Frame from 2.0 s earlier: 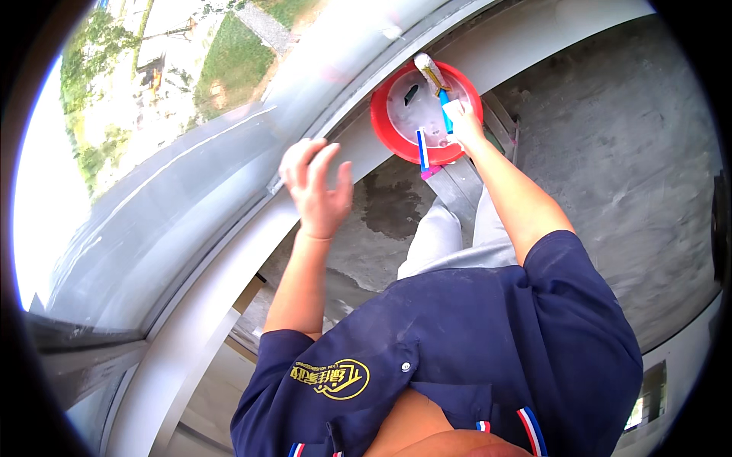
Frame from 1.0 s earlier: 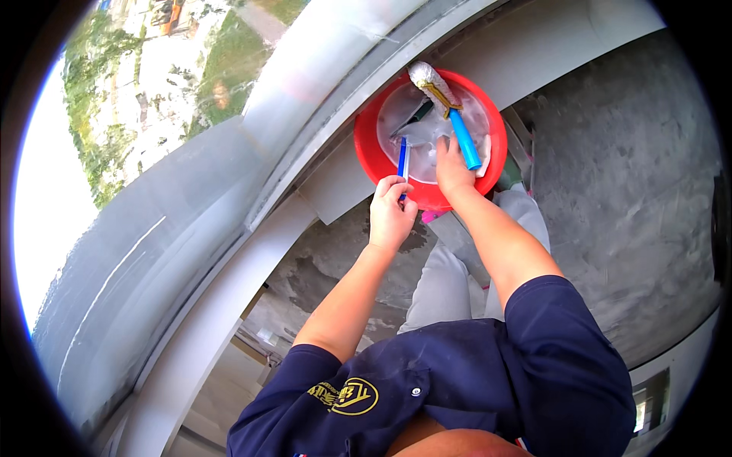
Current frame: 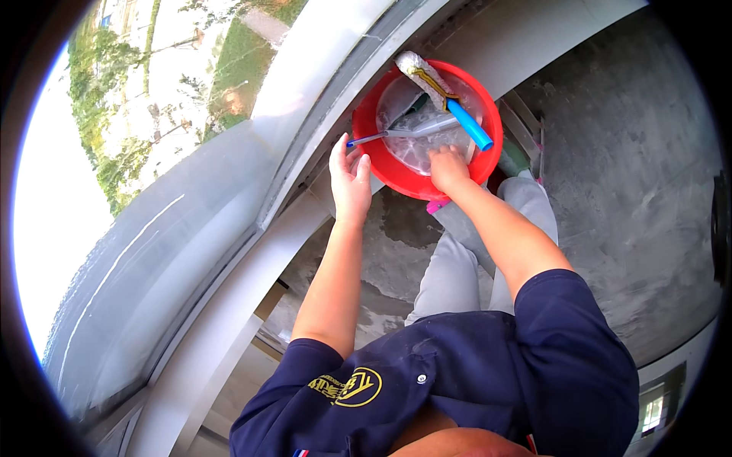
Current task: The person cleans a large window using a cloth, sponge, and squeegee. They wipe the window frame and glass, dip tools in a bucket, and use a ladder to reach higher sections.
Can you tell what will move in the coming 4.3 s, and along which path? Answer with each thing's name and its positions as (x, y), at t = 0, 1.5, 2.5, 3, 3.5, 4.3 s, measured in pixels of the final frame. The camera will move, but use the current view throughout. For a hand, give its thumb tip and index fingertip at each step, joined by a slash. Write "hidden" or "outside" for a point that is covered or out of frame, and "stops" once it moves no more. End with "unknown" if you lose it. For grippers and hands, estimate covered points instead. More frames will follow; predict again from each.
squeegee with blue blade: (383, 135) (400, 155) stops
beige cloth: hidden (408, 195) (399, 162) (397, 192) (367, 216) (387, 164)
left hand: (367, 159)/(349, 140) (392, 183)/(414, 171) (373, 149)/(365, 134) (420, 220)/(429, 216) (425, 256)/(434, 246) (423, 212)/(430, 208)
right hand: (436, 163)/(433, 161) (424, 174)/(435, 164) (415, 127)/(414, 119) (363, 139)/(364, 163) (351, 203)/(373, 208) (399, 145)/(408, 146)

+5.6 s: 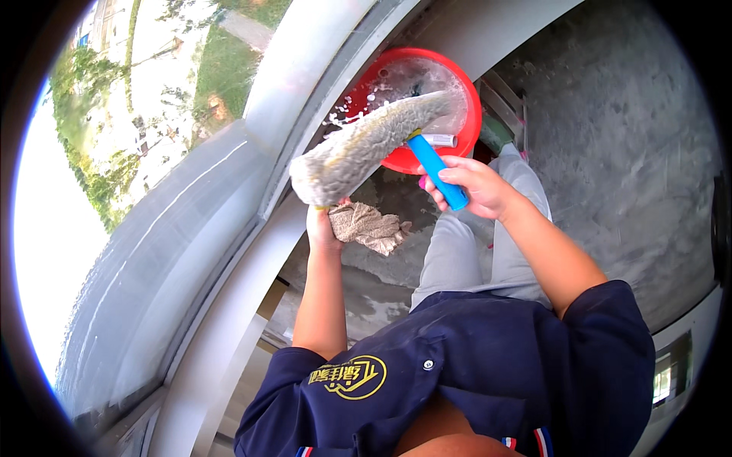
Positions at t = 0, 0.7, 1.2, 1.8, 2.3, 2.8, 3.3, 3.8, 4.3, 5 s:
fluffy window washer with blue handle: (389, 134) (383, 112) hidden hidden hidden hidden hidden hidden hidden hidden
beige cloth: (367, 226) (366, 234) (330, 235) (327, 258) (365, 251) hidden hidden hidden hidden (335, 277)
left hand: (323, 188)/(332, 195) (317, 197)/(328, 207) (285, 215)/(296, 222) (299, 256)/(310, 257) (339, 258)/(352, 253) (335, 269)/(347, 266) (296, 276)/(309, 274) (269, 273)/(285, 273) (301, 272)/(315, 275) (301, 276)/(312, 277)
right hand: (440, 172)/(426, 168) (424, 154)/(428, 137) unknown

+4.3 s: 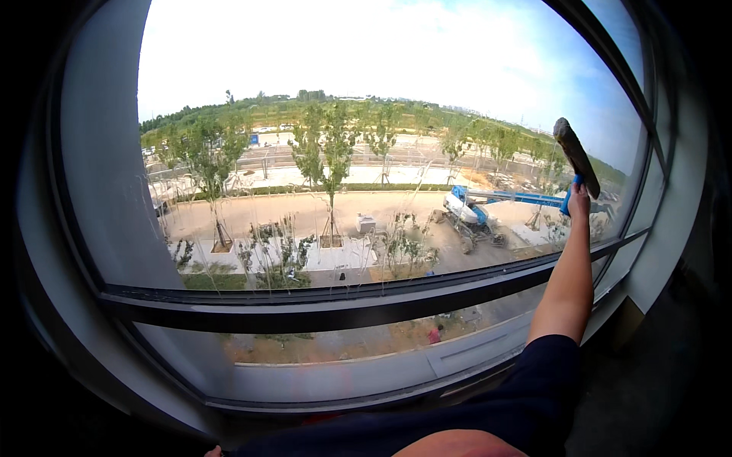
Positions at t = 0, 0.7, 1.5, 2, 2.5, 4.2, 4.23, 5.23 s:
fluffy window washer with blue handle: (576, 161) (197, 145) (121, 244) (98, 247) (117, 280) (548, 341) (537, 356) (329, 424)
beige cloth: hidden (237, 456) outside outside outside outside outside outside
left hand: (218, 436)/(222, 445) (219, 436)/(223, 443) outside outside outside (236, 443)/(238, 452) (236, 443)/(238, 452) (274, 434)/(274, 441)
right hand: (574, 179)/(580, 177) (161, 154)/(174, 155) (127, 272)/(139, 252) (98, 200)/(104, 195) (125, 241)/(121, 231) (533, 355)/(545, 358) (521, 367)/(534, 369) (336, 443)/(336, 437)

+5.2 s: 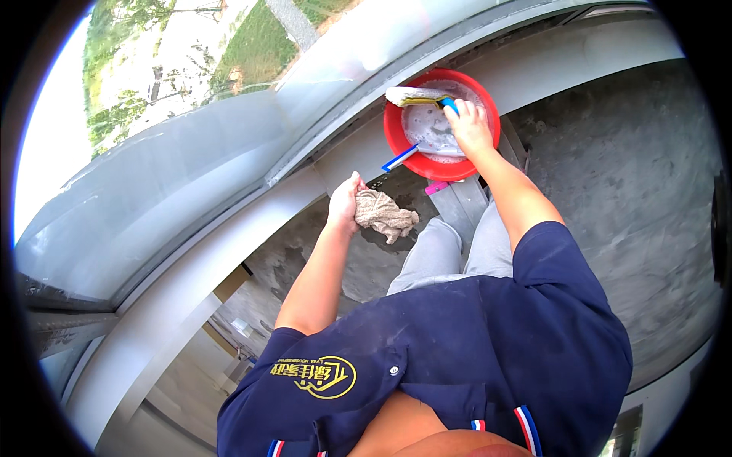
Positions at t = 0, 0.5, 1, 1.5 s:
fluffy window washer with blue handle: (428, 97) (435, 140) stops
squeegee with blue blade: (407, 154) (422, 159) (432, 136) hidden
beige cloth: (383, 215) (362, 225) (326, 223) (139, 338)
left hand: (354, 172)/(359, 185) (336, 184)/(340, 196) (279, 211)/(299, 211) (95, 333)/(89, 297)
right hand: (454, 125)/(450, 114) (456, 153)/(458, 153) (463, 158)/(445, 154) unknown

